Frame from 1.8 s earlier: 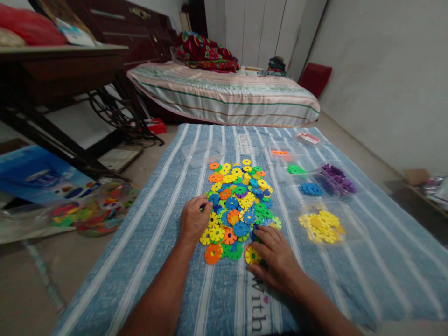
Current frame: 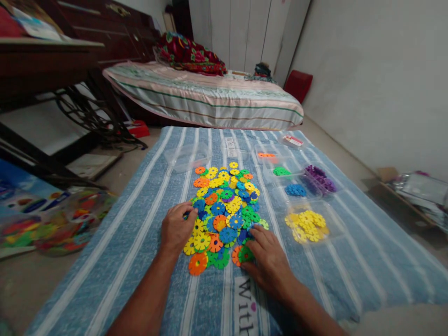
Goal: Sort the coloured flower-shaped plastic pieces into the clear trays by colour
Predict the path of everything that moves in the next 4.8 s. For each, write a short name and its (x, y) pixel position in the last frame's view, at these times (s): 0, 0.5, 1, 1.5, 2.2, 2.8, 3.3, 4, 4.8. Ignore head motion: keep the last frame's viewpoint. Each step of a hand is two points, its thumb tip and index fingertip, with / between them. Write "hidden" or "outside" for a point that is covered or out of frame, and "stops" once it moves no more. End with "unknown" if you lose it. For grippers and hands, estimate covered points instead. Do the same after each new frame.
green flower piece: (246, 254) (260, 225) (288, 191) (287, 193) (287, 193) (287, 193) (284, 191) (284, 160) hidden
green flower piece: hidden (249, 246) (249, 246) (249, 246) (251, 249) (277, 168) (279, 169) hidden hidden
right hand: (246, 260)/(244, 250) (261, 230)/(260, 234) (286, 198)/(284, 197) (251, 249)/(248, 241) (253, 250)/(251, 248) (284, 169)/(285, 169) (290, 195)/(284, 189) (292, 163)/(293, 158) (254, 243)/(255, 247)

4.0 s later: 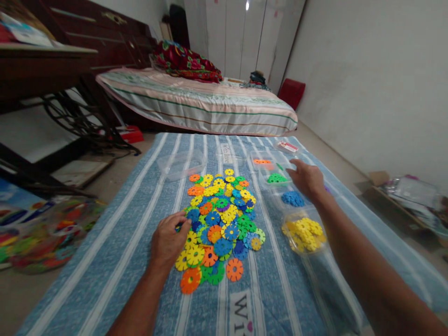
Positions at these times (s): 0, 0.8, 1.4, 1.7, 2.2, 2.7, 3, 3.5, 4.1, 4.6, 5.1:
blue flower piece: (223, 247) (223, 247) (223, 247) (223, 247) (223, 247) (220, 249) (225, 250) (237, 246) (251, 241) stops
small yellow flower piece: (256, 244) (256, 244) (256, 244) (256, 244) (256, 244) hidden hidden hidden (256, 244) (256, 239) (308, 222)
right hand: (288, 171)/(289, 165) (251, 256)/(252, 259) (234, 279)/(239, 267) (233, 278)/(238, 269) (239, 276)/(243, 269) (230, 259)/(227, 254) (228, 261)/(228, 260) (253, 240)/(249, 244) (261, 247)/(260, 247) (262, 246)/(259, 250) (302, 220)/(301, 221)

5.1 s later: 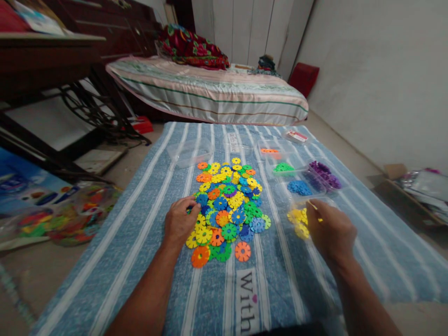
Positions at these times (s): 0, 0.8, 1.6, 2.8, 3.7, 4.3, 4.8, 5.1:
blue flower piece: (257, 225) (257, 223) (299, 186) hidden hidden hidden hidden hidden
blue flower piece: hidden hidden (246, 232) (247, 232) (263, 216) (287, 188) hidden hidden
light blue flower piece: hidden hidden (259, 225) (259, 225) (259, 225) (259, 225) (252, 238) (252, 238)
right hand: (307, 206)/(306, 208) (261, 230)/(260, 232) (295, 190)/(294, 187) (252, 240)/(252, 232) (268, 213)/(271, 218) (264, 229)/(266, 232) (248, 250)/(248, 222) (244, 252)/(244, 236)

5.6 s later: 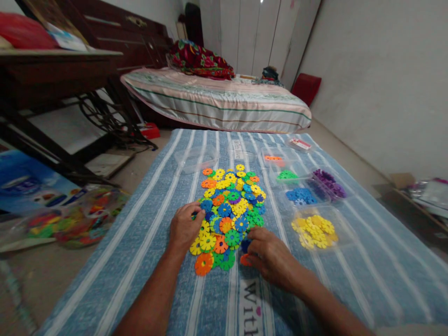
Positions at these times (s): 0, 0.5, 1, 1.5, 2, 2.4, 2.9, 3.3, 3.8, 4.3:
light blue flower piece: (259, 245) (259, 245) (259, 245) (261, 241) (261, 241) (260, 241) (254, 230) (253, 218) (255, 230) (256, 234)
left hand: (202, 210)/(202, 214) (201, 211)/(201, 215) (202, 211)/(202, 214) (201, 211)/(202, 215) (202, 211)/(202, 214) (202, 210)/(202, 214) (201, 211)/(202, 215) (203, 214)/(204, 216) (213, 220)/(208, 213) (229, 215)/(228, 212)
right hand: (246, 259)/(251, 264) (280, 178)/(280, 180) (266, 235)/(266, 237) (263, 244)/(263, 240) (263, 245)/(263, 241) (262, 244)/(261, 240) (257, 232)/(253, 228) (255, 219)/(252, 212) stops

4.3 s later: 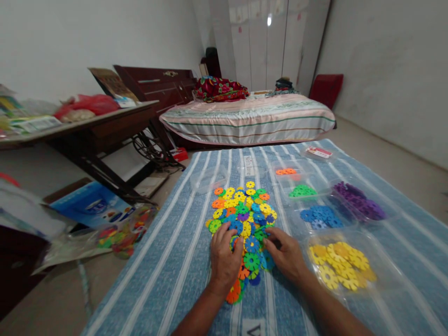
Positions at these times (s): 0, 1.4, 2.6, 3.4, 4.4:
light blue flower piece: (266, 260) (258, 246) (253, 169) stops
light blue flower piece: hidden (236, 226) (236, 226) (230, 219) (243, 181)
left hand: (237, 238)/(237, 233) (255, 247)/(254, 254) (234, 186)/(233, 187) (229, 223)/(227, 224) (244, 175)/(240, 178)
right hand: (266, 240)/(263, 233) (268, 235)/(263, 237) (267, 236)/(261, 237) (266, 241)/(261, 241) (265, 241)/(259, 242)

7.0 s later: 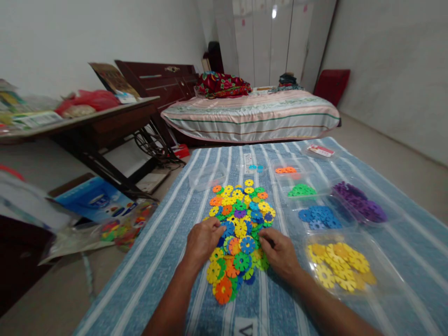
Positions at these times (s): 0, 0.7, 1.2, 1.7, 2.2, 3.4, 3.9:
blue flower piece: hidden hidden (229, 229) (229, 230) (293, 211) hidden hidden
left hand: (224, 228)/(220, 234) (271, 198)/(270, 196) (230, 233)/(228, 228) (229, 227)/(228, 230) (285, 213)/(288, 210) (208, 209)/(211, 209) (224, 196)/(221, 190)

